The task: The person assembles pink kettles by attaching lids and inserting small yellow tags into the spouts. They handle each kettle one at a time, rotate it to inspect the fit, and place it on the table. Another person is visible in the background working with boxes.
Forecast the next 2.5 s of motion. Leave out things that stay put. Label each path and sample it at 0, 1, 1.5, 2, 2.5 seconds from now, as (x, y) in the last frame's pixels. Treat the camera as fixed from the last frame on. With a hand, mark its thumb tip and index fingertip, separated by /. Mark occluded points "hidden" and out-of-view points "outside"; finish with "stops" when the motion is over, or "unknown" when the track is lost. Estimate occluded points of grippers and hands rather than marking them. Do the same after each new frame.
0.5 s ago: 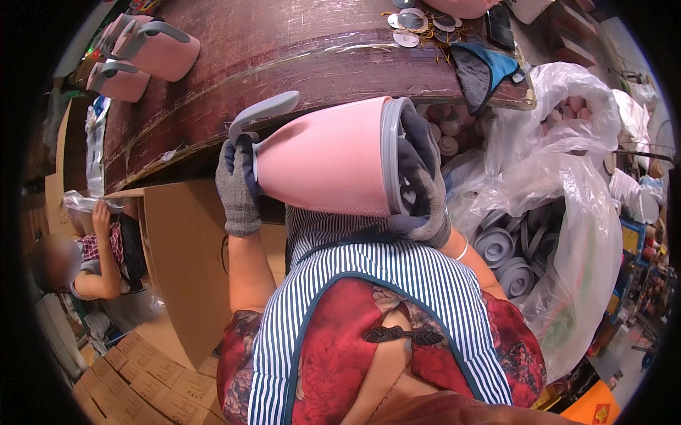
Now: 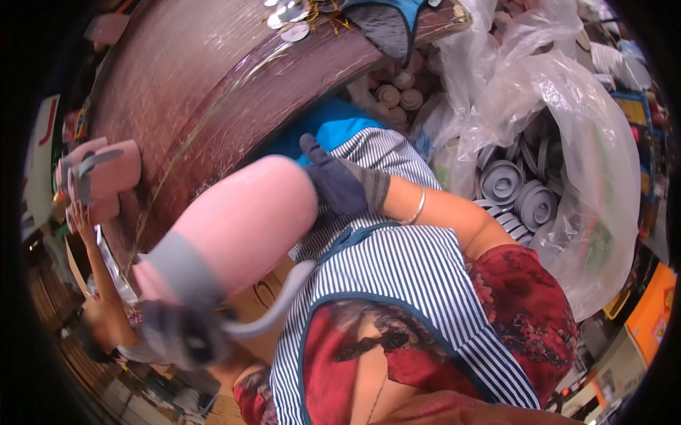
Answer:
pink kettle with grey handle and lid: (226, 240) (90, 158) stops
pink kettle with open grey top: (107, 29) (107, 29) (145, 47) (171, 156) (173, 173)
left hand: (161, 325)/(128, 310) (113, 122)/(78, 137) (130, 83)/(101, 91) (145, 231)/(131, 214) (163, 209)/(167, 178)
right hand: (305, 145)/(284, 181) (392, 133)/(390, 114) (416, 119)/(424, 100) (482, 139)/(483, 120) (496, 25)/(500, 15)

